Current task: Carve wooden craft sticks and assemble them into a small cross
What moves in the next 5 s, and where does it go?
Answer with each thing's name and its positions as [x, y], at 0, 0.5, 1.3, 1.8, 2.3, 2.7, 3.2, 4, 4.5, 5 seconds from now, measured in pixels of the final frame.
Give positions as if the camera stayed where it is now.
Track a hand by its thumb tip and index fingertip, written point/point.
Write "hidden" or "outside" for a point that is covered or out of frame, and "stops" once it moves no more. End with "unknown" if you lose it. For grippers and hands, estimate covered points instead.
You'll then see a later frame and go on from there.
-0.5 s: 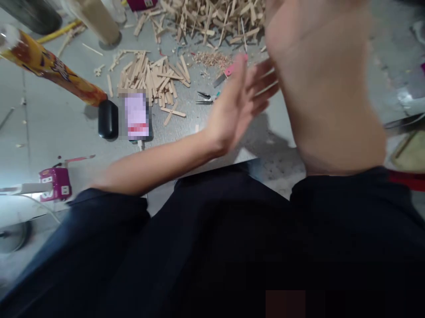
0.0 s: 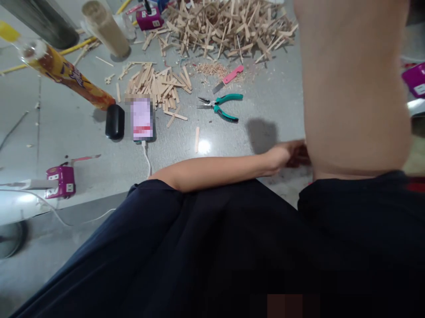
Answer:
blue utility knife: hidden hidden [220, 113] [215, 113] [226, 116] [218, 124] [216, 141] [211, 142] stops
left hand: [309, 141]/[319, 150] [261, 182]/[264, 182] [190, 150]/[196, 135] [185, 144]/[190, 139] [184, 144]/[193, 136] [187, 150]/[197, 134] [189, 146]/[193, 128] [190, 146]/[191, 134] stops

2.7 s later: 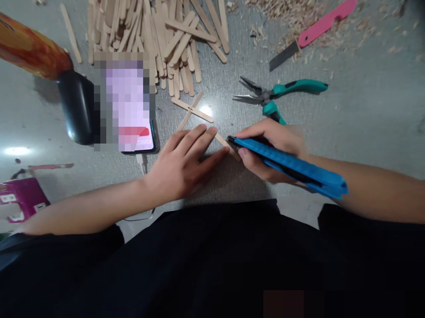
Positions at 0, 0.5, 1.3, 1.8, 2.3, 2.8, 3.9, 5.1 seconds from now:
blue utility knife: [287, 164] [272, 191] [262, 190] [262, 190] [262, 189] [262, 191] [265, 190] [272, 189]
left hand: [207, 168]/[228, 150] [212, 167]/[224, 143] [213, 167]/[218, 148] [213, 167]/[217, 146] [211, 165]/[219, 149] [210, 161]/[220, 149] [215, 166]/[217, 143] [213, 165]/[219, 143]
right hand: [238, 161]/[236, 145] [238, 166]/[232, 161] [237, 167]/[232, 168] [239, 167]/[225, 164] [234, 170]/[224, 160] [231, 169]/[226, 164] [235, 168]/[228, 165] [245, 165]/[231, 165]

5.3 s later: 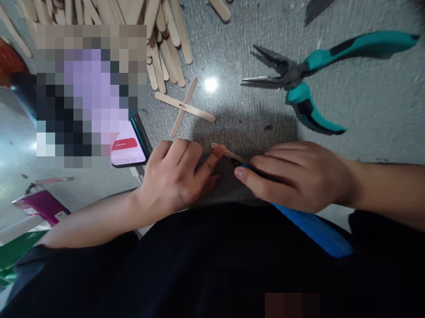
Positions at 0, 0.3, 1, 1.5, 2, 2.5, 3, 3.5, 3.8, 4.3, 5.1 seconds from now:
blue utility knife: [292, 215] [296, 216] [300, 217] [290, 222] [288, 220] [294, 220] [294, 222] [298, 222] [295, 221] [288, 217] [295, 219]
wooden craft stick: [230, 154] [231, 154] [232, 153] [226, 169] [224, 170] [225, 168] [225, 169] [230, 167] [229, 169] [224, 168] [229, 167]
left hand: [218, 171]/[223, 147] [218, 173]/[222, 147] [218, 175]/[225, 145] [223, 187]/[231, 148] [223, 183]/[235, 147] [226, 185]/[230, 146] [225, 184]/[234, 147] [221, 180]/[228, 149] [205, 169]/[206, 171] [209, 169]/[213, 171] [218, 183]/[218, 174]
right hand: [259, 179]/[240, 177] [260, 179]/[241, 177] [258, 182]/[241, 175] [246, 185]/[234, 186] [244, 183]/[235, 187] [246, 184]/[239, 189] [246, 184]/[238, 188] [248, 185]/[239, 188] [250, 188]/[236, 186] [247, 190]/[236, 186] [247, 185]/[238, 188]

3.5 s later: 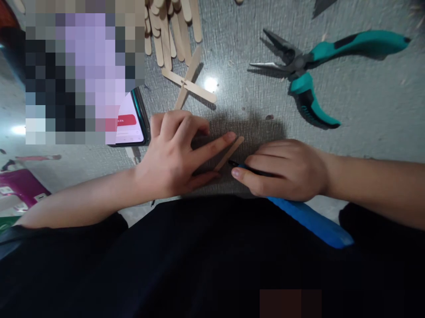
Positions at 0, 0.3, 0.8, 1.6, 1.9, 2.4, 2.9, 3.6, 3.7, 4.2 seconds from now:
blue utility knife: [291, 208] [288, 207] [282, 204] [289, 203] [293, 202] [296, 202] [296, 204] [287, 206] stops
left hand: [218, 169]/[228, 136] [203, 155]/[205, 157] [208, 154]/[212, 157] [215, 170]/[216, 162] [215, 170]/[215, 162] [216, 171]/[215, 162] [216, 171]/[217, 163] [214, 170]/[207, 170] [213, 170]/[205, 173] [224, 176]/[224, 145]

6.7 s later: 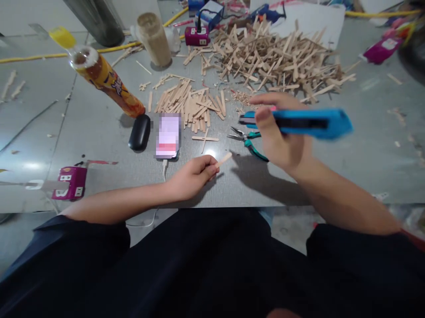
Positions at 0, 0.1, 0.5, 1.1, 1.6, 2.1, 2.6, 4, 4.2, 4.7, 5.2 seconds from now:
blue utility knife: hidden [272, 108] [236, 129] [226, 153] [225, 155] [224, 157] [224, 158] [227, 158] stops
wooden craft stick: [222, 161] [218, 150] [206, 145] [205, 146] [206, 146] [205, 147] [206, 148] [207, 148] [207, 150] stops
left hand: [218, 165]/[214, 173] [219, 155]/[215, 164] [209, 148]/[207, 156] [205, 147]/[204, 160] [207, 149]/[204, 163] [206, 148]/[205, 162] [205, 150]/[201, 164] [210, 151]/[214, 167] [210, 153]/[213, 170] [209, 152]/[212, 169] [212, 155]/[211, 173]

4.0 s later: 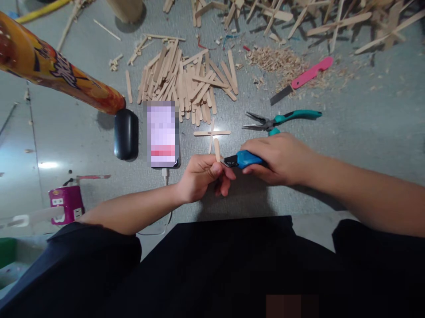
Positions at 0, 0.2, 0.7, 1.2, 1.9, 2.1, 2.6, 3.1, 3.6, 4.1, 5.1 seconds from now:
left hand: [224, 162]/[231, 179] [224, 165]/[230, 185] [223, 163]/[228, 184] [227, 168]/[227, 189] [228, 166]/[226, 186] [226, 163]/[227, 183] [221, 159]/[219, 179] [217, 160]/[214, 178] [216, 159]/[212, 178] [224, 160]/[211, 181] [219, 157]/[209, 177]
right hand: [240, 173]/[243, 158] [242, 173]/[244, 158] [242, 175]/[243, 157] [242, 177]/[248, 161] [240, 174]/[245, 162] [240, 174]/[245, 158] [240, 169]/[245, 156] [240, 170]/[246, 156] [239, 168]/[244, 155] [238, 170]/[245, 162] [238, 166]/[256, 166]

